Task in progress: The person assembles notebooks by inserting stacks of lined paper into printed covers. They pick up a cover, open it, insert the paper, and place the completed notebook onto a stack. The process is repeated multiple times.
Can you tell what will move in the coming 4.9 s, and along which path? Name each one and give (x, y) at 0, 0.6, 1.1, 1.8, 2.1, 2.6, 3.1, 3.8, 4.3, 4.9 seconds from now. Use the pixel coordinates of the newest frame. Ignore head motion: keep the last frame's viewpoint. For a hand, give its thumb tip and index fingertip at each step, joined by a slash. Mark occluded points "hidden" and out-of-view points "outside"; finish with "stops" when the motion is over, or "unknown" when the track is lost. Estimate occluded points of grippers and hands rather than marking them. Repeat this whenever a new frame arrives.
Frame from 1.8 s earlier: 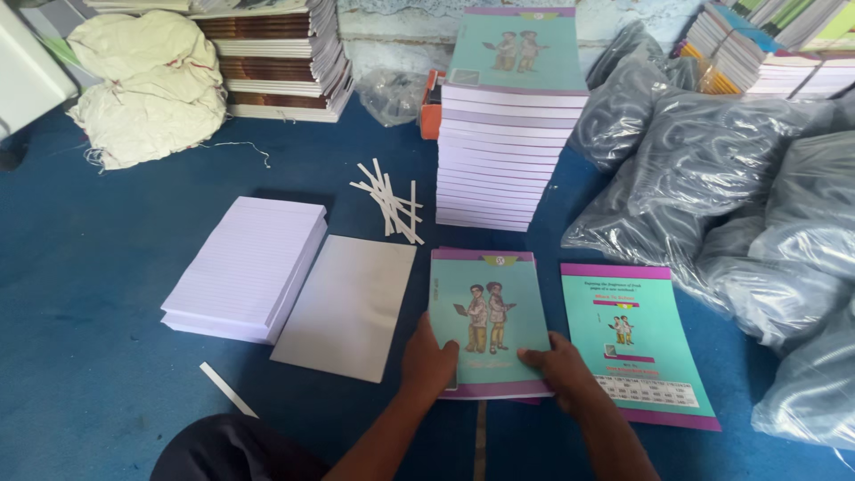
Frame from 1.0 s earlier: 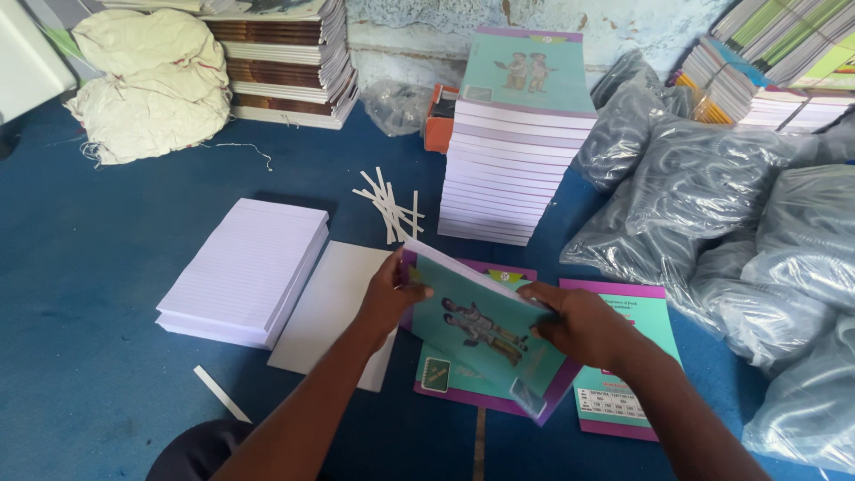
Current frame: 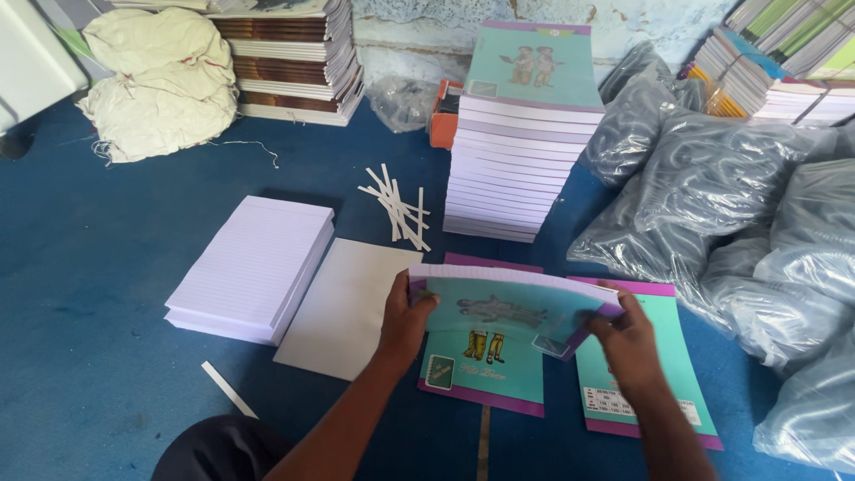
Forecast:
teal and purple notebook: (508, 307) (507, 301) (496, 312) (497, 307) (499, 308) (495, 311) (467, 310) (482, 314) (508, 290) (524, 287)
left hand: (434, 298)/(430, 273) (428, 302)/(432, 292) (413, 301)/(415, 285) (416, 302)/(419, 289) (415, 300)/(420, 293) (415, 298)/(421, 292) (414, 296)/(422, 292) (422, 297)/(424, 283) (461, 292)/(460, 273) (477, 286)/(472, 278)
right hand: (586, 319)/(595, 287) (578, 318)/(572, 302) (573, 323)/(568, 307) (567, 318)/(562, 310) (570, 317)/(564, 308) (576, 305)/(590, 261) (472, 301)/(469, 245) (477, 305)/(475, 287) (536, 274)/(535, 251) (551, 303)/(556, 297)

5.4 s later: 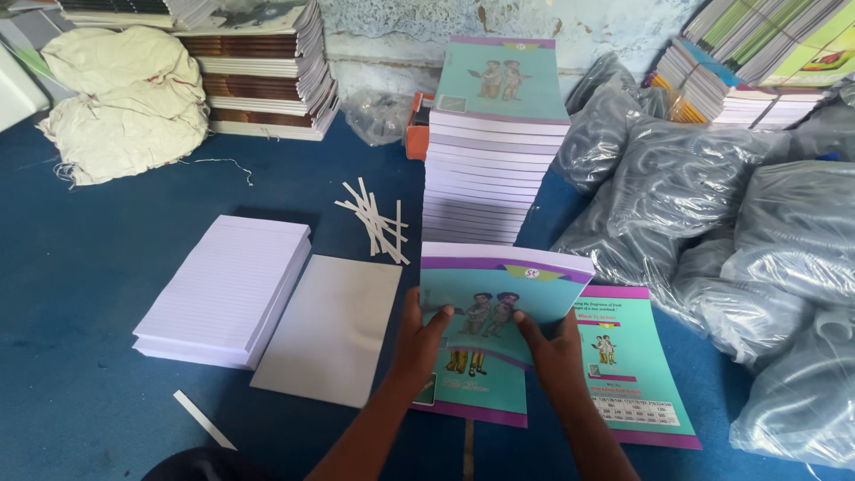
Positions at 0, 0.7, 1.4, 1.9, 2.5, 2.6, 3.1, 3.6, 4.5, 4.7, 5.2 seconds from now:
teal and purple notebook: (494, 305) (494, 307) (494, 305) (490, 304) (480, 263) (482, 245) (506, 106) (502, 43) (495, 68) stops
left hand: (450, 309)/(442, 296) (444, 313)/(441, 302) (441, 312)/(438, 300) (437, 313)/(432, 302) (427, 268)/(423, 256) (428, 249)/(428, 238) (448, 99)/(448, 103) (451, 35)/(448, 47) (452, 63)/(445, 72) stops
right hand: (516, 317)/(541, 300) (518, 323)/(539, 302) (522, 322)/(539, 303) (535, 329)/(536, 314) (532, 285)/(525, 273) (537, 265)/(531, 254) (574, 112)/(567, 115) (557, 42)/(553, 57) (542, 74)/(544, 81) stops

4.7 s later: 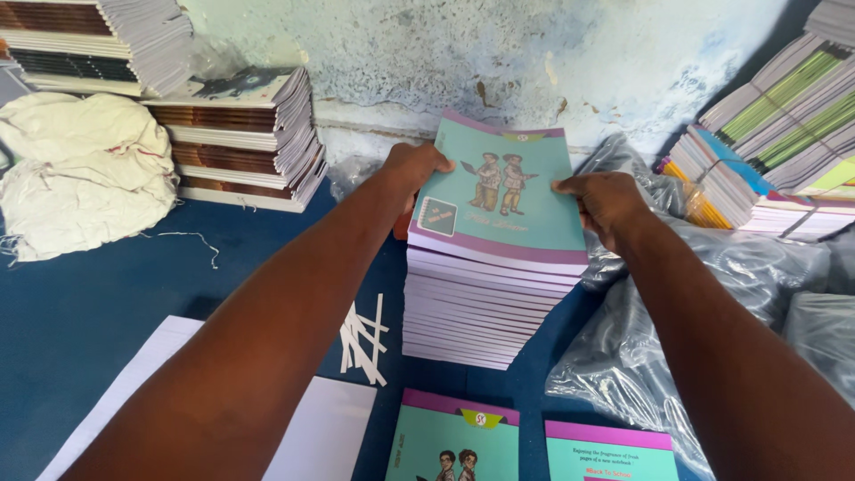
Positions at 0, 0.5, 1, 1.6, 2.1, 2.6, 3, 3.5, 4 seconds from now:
left hand: (450, 164)/(443, 170) (452, 166)/(445, 173) (452, 167)/(446, 174) (453, 169)/(441, 166) (454, 175)/(440, 176) (456, 175)/(444, 178) (451, 176)/(439, 181) (404, 134)/(403, 165) (353, 281)/(358, 287)
right hand: (557, 186)/(559, 192) (559, 187)/(564, 194) (558, 189)/(565, 196) (553, 198)/(571, 207) (554, 194)/(563, 209) (557, 191)/(540, 211) (556, 191)/(539, 206) (607, 182)/(603, 203) (629, 307)/(591, 325)

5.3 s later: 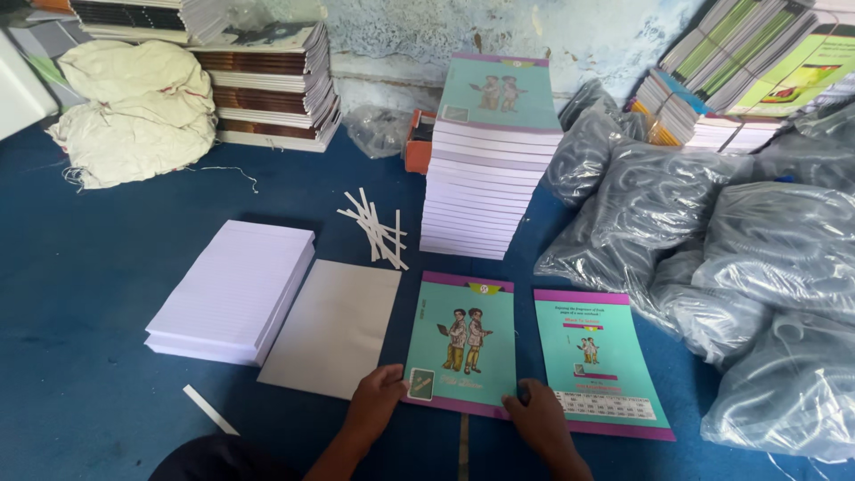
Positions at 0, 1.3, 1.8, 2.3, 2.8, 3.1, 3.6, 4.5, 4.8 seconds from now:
left hand: (406, 382)/(401, 369) (401, 389)/(397, 370) (392, 384)/(392, 368) (362, 357)/(367, 347) (245, 315)/(243, 309) (264, 315)/(256, 291) (271, 327)/(264, 287) stops
right hand: (505, 397)/(522, 384) (518, 397)/(505, 380) (494, 396)/(493, 375) (490, 398)/(488, 375) (478, 383)/(476, 360) (429, 354)/(430, 338) (336, 271)/(341, 277) (308, 218)/(307, 241) (296, 212)/(296, 230)

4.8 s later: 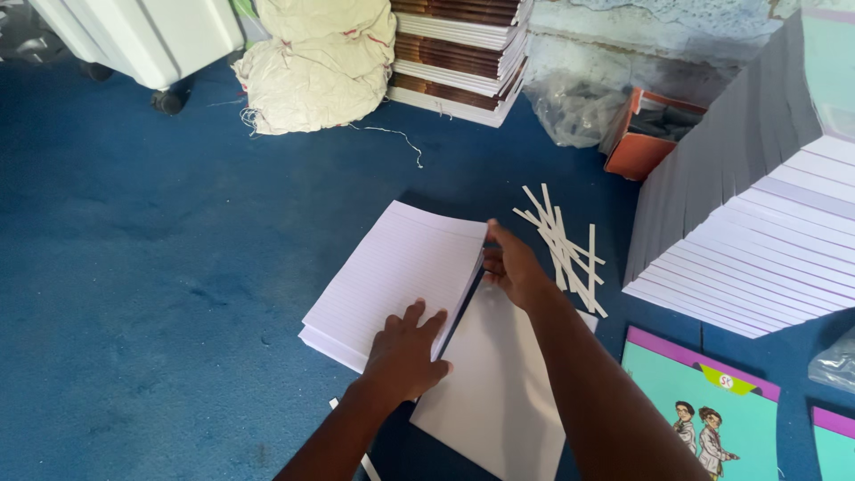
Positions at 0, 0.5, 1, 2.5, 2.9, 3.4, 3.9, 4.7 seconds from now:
bunch of lined paper: (397, 279) (399, 278) (396, 278) (412, 282) (435, 278) (575, 324) (700, 465) (679, 476)
left hand: (448, 371)/(440, 313) (448, 367)/(439, 309) (449, 363)/(440, 310) (364, 266)/(373, 259) (389, 272)/(361, 256) (499, 328)/(489, 319) (643, 460)/(610, 432) (646, 474)/(617, 457)
right hand: (493, 220)/(482, 239) (464, 246)/(477, 247) (451, 251)/(468, 242) (447, 269)/(460, 246) (485, 275)/(488, 250) (674, 340)/(663, 296) outside/(790, 430) outside/(755, 472)

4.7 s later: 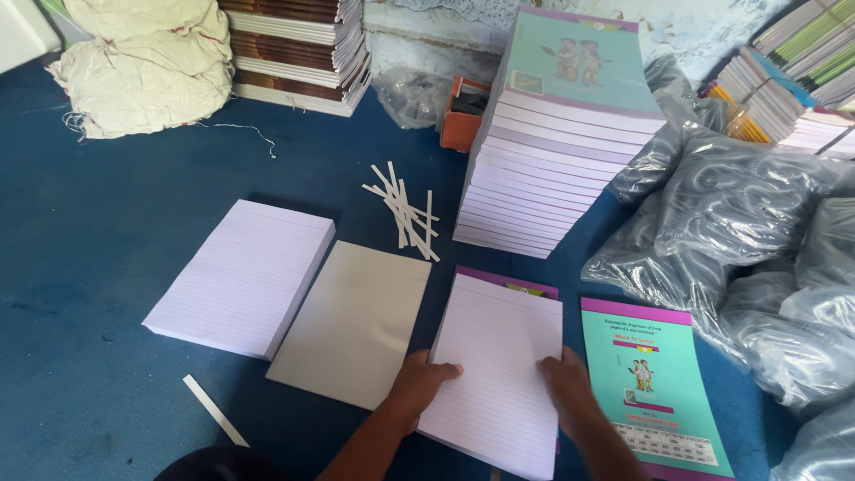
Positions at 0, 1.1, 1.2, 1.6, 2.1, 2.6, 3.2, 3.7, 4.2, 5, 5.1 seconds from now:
bunch of lined paper: (496, 371) (491, 373) (488, 374) (480, 368) (453, 361) (450, 371) (460, 350) (475, 353) (464, 371) (461, 447) (468, 455)
teal printed front cover: (510, 283) (510, 283) (510, 283) (510, 283) (510, 283) (527, 357) (575, 337) (639, 331) (557, 338) (494, 356) (486, 358)
left hand: (457, 368)/(446, 367) (451, 366)/(446, 379) (456, 381)/(445, 370) (443, 381)/(442, 356) (418, 363)/(413, 340) (418, 385)/(404, 358) (425, 381)/(412, 345) (437, 385)/(427, 345) (440, 387)/(429, 349) (418, 349)/(414, 330) (414, 349)/(416, 333)
right hand: (540, 361)/(548, 356) (535, 365)/(554, 345) (532, 367)/(552, 346) (541, 367)/(545, 360) (533, 394)/(579, 375) (548, 381)/(560, 373) (616, 371)/(618, 356) (680, 366)/(682, 354) (600, 371)/(599, 364) (538, 383)/(549, 363) (531, 383)/(544, 364)

